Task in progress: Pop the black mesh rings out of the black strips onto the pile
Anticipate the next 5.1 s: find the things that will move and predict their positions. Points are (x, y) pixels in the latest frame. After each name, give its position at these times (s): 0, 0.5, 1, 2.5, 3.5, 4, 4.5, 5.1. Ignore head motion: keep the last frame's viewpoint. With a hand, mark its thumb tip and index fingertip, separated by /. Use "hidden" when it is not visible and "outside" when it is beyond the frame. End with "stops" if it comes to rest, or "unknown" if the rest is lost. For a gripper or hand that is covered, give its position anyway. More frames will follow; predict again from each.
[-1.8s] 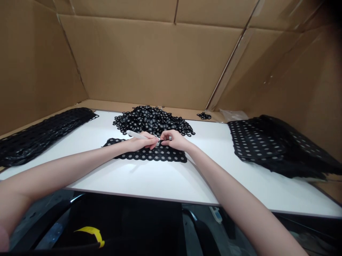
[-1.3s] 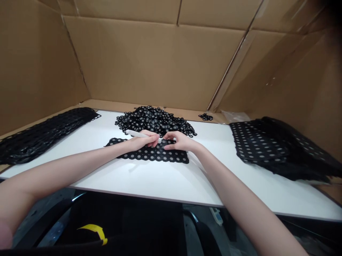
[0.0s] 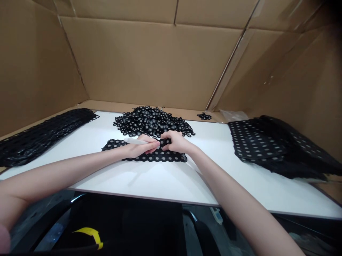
white pen-like tool: (141, 142) (140, 141) (141, 143) (137, 146) (140, 149) stops
left hand: (160, 142)/(149, 152) (161, 142)/(147, 152) (160, 143)/(149, 153) (160, 147)/(149, 159) (161, 153)/(146, 160) (160, 149)/(149, 159) (162, 151)/(150, 163) (163, 153)/(147, 163)
right hand: (163, 149)/(161, 143) (162, 149)/(160, 143) (162, 150)/(159, 140) (163, 156)/(164, 146) (163, 157)/(164, 146) (164, 162)/(156, 141) (164, 162)/(154, 138) (165, 164)/(154, 143)

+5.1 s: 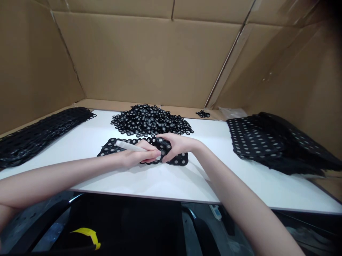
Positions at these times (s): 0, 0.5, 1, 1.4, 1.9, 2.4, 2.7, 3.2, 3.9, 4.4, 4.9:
white pen-like tool: (137, 149) (138, 148) (138, 151) (138, 145) (139, 150) (138, 133) (135, 131) (137, 136) (138, 137) (138, 138) (134, 137)
left hand: (162, 152)/(145, 162) (161, 154)/(145, 162) (162, 157)/(145, 165) (160, 151)/(146, 162) (161, 158)/(145, 165) (150, 124)/(158, 135) (152, 135)/(152, 135) (154, 138)/(156, 142) (156, 141)/(147, 149) stops
right hand: (164, 162)/(152, 141) (163, 162)/(154, 144) (163, 162)/(155, 146) (163, 161)/(154, 142) (164, 162)/(155, 146) (163, 156)/(158, 142) (158, 143)/(159, 143) (158, 145)/(161, 144) (158, 145)/(162, 144) (158, 145)/(161, 144) (157, 150)/(159, 144)

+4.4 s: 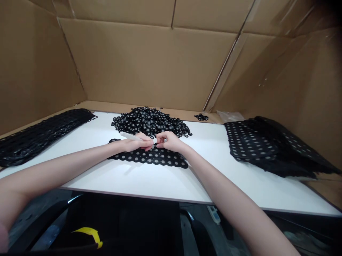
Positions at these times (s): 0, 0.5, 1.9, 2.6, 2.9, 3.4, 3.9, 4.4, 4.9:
white pen-like tool: (137, 139) (134, 138) (132, 144) (132, 151) (132, 151) (131, 152) (131, 150) (130, 153) (132, 153)
left hand: (154, 143)/(145, 151) (153, 140)/(145, 151) (153, 145)/(145, 157) (153, 151)/(147, 163) (153, 152)/(146, 163) (153, 152)/(145, 163) (152, 152)/(144, 164) (153, 152)/(146, 164) (154, 155)/(144, 166)
right hand: (157, 146)/(160, 145) (156, 151)/(158, 146) (156, 156)/(154, 145) (159, 158)/(155, 146) stops

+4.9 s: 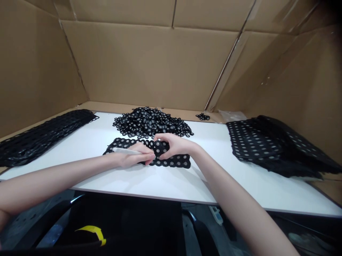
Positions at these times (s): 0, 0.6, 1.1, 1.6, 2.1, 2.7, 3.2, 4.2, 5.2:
white pen-like tool: (134, 153) (134, 155) (130, 154) (131, 157) (132, 159) (131, 157) (132, 161) (131, 156) (129, 144)
left hand: (155, 155)/(145, 166) (156, 157)/(145, 167) (153, 152)/(146, 165) (154, 157)/(147, 170) (154, 164)/(142, 176) (154, 158)/(144, 171) (155, 163)/(142, 173) (154, 161)/(142, 172) (149, 144)/(141, 159)
right hand: (160, 158)/(156, 146) (160, 161)/(153, 146) (159, 167)/(149, 138) (159, 166)/(149, 139) (159, 166)/(149, 139) (159, 167)/(149, 139) (159, 167)/(148, 139) (160, 166)/(150, 139) (160, 165)/(153, 140)

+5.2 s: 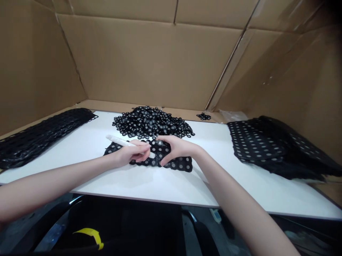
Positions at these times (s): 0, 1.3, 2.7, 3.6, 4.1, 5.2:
white pen-like tool: (130, 145) (128, 142) (137, 133) (135, 134) stops
left hand: (151, 145)/(143, 160) (144, 144)/(142, 149) (150, 138)/(148, 138) (149, 137)/(148, 139) (151, 133)/(152, 142) (151, 135)/(144, 146)
right hand: (161, 166)/(154, 141) (155, 143)/(155, 144) (156, 145)/(153, 142) (157, 147)/(153, 144) (158, 148)/(156, 145) (158, 148)/(157, 147)

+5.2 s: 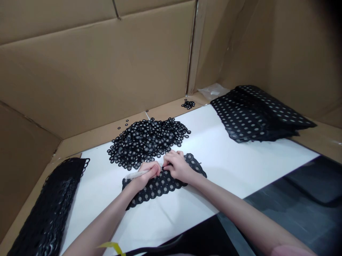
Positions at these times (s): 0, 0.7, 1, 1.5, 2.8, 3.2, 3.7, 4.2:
left hand: (159, 165)/(157, 177) (160, 167)/(157, 178) (160, 167)/(158, 178) (160, 166)/(158, 177) (159, 162)/(158, 174) (153, 160)/(155, 171) (158, 164)/(159, 174) (161, 165)/(158, 178)
right hand: (167, 167)/(167, 168) (167, 166)/(166, 167) (167, 166)/(166, 167) (167, 167)/(166, 167) (165, 161)/(162, 162) (166, 169)/(163, 162) (167, 167)/(167, 164) (169, 167)/(168, 165)

